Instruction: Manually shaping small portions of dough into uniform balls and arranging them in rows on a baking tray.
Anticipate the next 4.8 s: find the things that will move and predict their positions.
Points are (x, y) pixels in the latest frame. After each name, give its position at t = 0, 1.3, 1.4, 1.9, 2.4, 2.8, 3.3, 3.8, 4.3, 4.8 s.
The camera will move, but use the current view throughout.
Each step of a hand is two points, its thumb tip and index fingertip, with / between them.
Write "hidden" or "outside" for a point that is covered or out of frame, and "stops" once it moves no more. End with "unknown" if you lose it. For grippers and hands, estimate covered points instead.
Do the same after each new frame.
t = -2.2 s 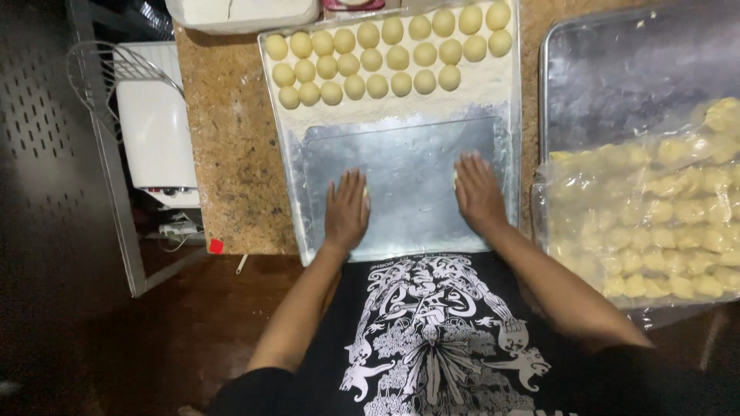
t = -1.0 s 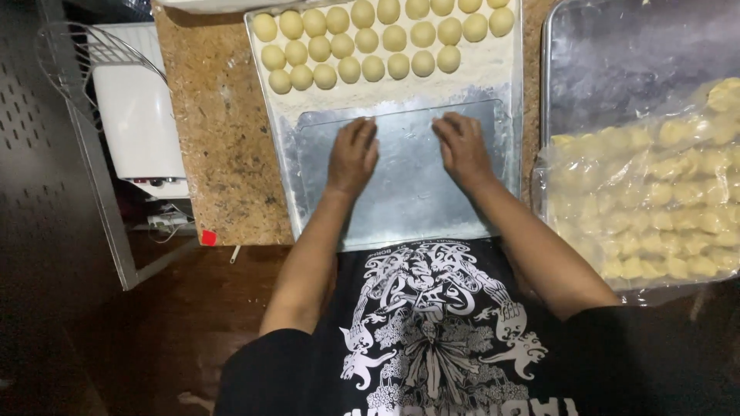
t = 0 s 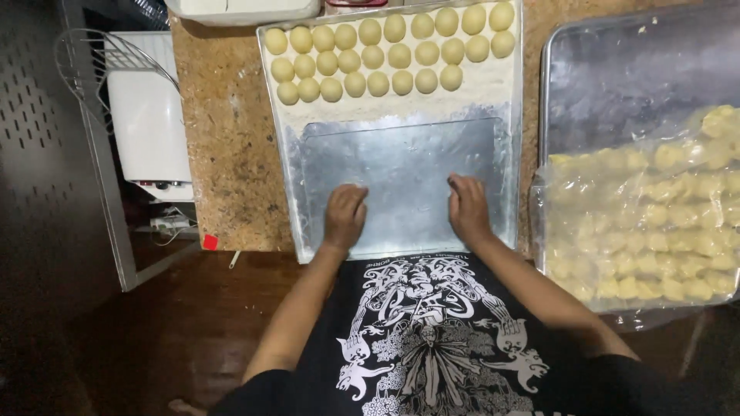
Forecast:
left hand: (364, 195)/(368, 185) (382, 203)/(380, 202) (378, 187)/(375, 186) (363, 194)/(360, 193) (380, 205)/(377, 204) (384, 203)/(380, 202) (401, 192)/(396, 194) (366, 183)/(363, 184) (364, 204)/(361, 204) (374, 215)/(323, 188)
right hand: (450, 187)/(446, 175) (431, 197)/(431, 182) (432, 184)/(429, 173) (448, 186)/(450, 174) (416, 204)/(420, 198) (426, 196)/(430, 194) (425, 193)/(428, 190) (433, 181)/(438, 180) (443, 196)/(446, 193) (425, 187)/(448, 168)

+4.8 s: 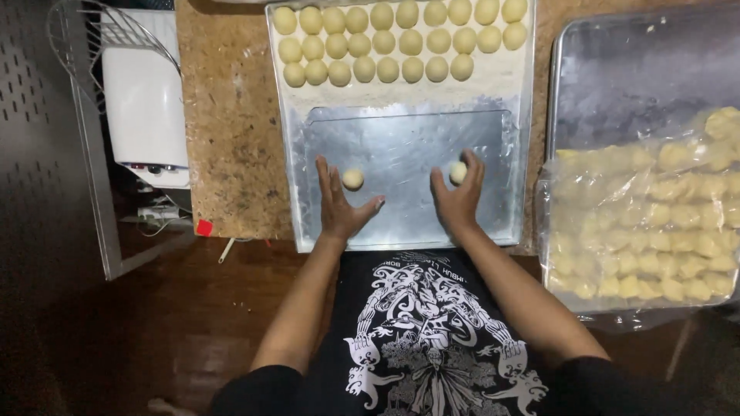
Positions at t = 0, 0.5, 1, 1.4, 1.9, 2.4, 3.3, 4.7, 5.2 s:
pale yellow dough ball: (458, 172) (437, 162) (448, 161) (448, 161) (448, 161) (448, 161) (433, 169) (430, 191) (425, 192)
pale yellow dough ball: (353, 178) (353, 178) (355, 177) hidden hidden hidden (365, 190) stops
left hand: (383, 197)/(334, 164) (377, 187)/(336, 157) (362, 167)/(360, 148) (380, 181)/(381, 166) (387, 165)/(392, 152) (387, 194)/(389, 181) (340, 182)/(327, 160) (440, 212)/(431, 172) (435, 213)/(429, 166)
right hand: (438, 171)/(462, 152) (422, 161)/(432, 145) (471, 166)/(501, 139) (465, 170)/(489, 143) (464, 167)/(486, 142) (465, 170)/(486, 144) (423, 179)/(431, 156) (445, 186)/(429, 179) (436, 197)/(443, 184)

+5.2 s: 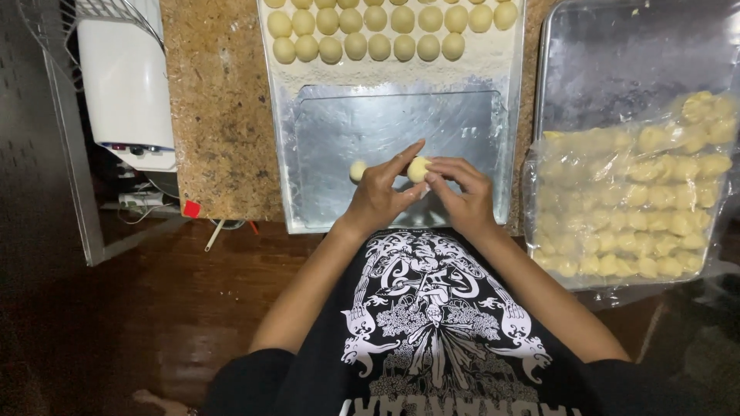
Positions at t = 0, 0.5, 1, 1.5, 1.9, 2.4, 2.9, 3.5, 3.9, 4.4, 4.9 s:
pale yellow dough ball: (419, 170) (405, 172) (400, 170) (399, 167) (402, 166) (405, 155) (410, 156) (427, 164) (422, 162) (423, 149) (481, 61)
left hand: (428, 190)/(422, 143) (389, 140)/(416, 125) (386, 135)/(414, 130) (386, 138)/(411, 132) (389, 138)/(415, 132) (410, 149)/(415, 127) (412, 167)/(408, 139) (425, 179)/(433, 157) (424, 179)/(432, 144) (427, 178)/(438, 135) (416, 161)/(410, 114)
right hand: (428, 175)/(435, 162) (411, 182)/(416, 165) (405, 181)/(411, 163) (407, 175)/(412, 157) (408, 167)/(411, 157) (418, 158)/(422, 146) (420, 159)/(425, 149) (433, 162)/(446, 137) (423, 164)/(448, 131) (418, 165)/(433, 146) (473, 65)/(485, 51)

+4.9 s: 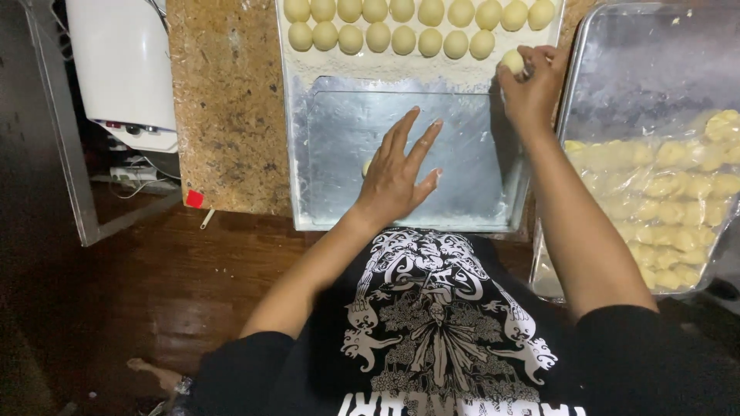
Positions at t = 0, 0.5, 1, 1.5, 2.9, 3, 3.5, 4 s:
pale yellow dough ball: (512, 62) (504, 46) stops
pale yellow dough ball: (368, 169) (368, 169) (373, 169) (375, 157) (420, 163) stops
left hand: (438, 170)/(439, 125) (427, 177)/(426, 134) (386, 172)/(376, 134) (370, 156)/(380, 148) (423, 167)/(425, 149) (422, 166)/(424, 151) (415, 158)/(426, 158) (417, 159)/(424, 157)
right hand: (504, 66)/(518, 51) (500, 60)/(509, 38) (500, 82)/(510, 59) (449, 170)/(451, 158) (437, 168)/(435, 154) (435, 173)/(436, 156) (435, 173)/(435, 162) (433, 175)/(432, 166)

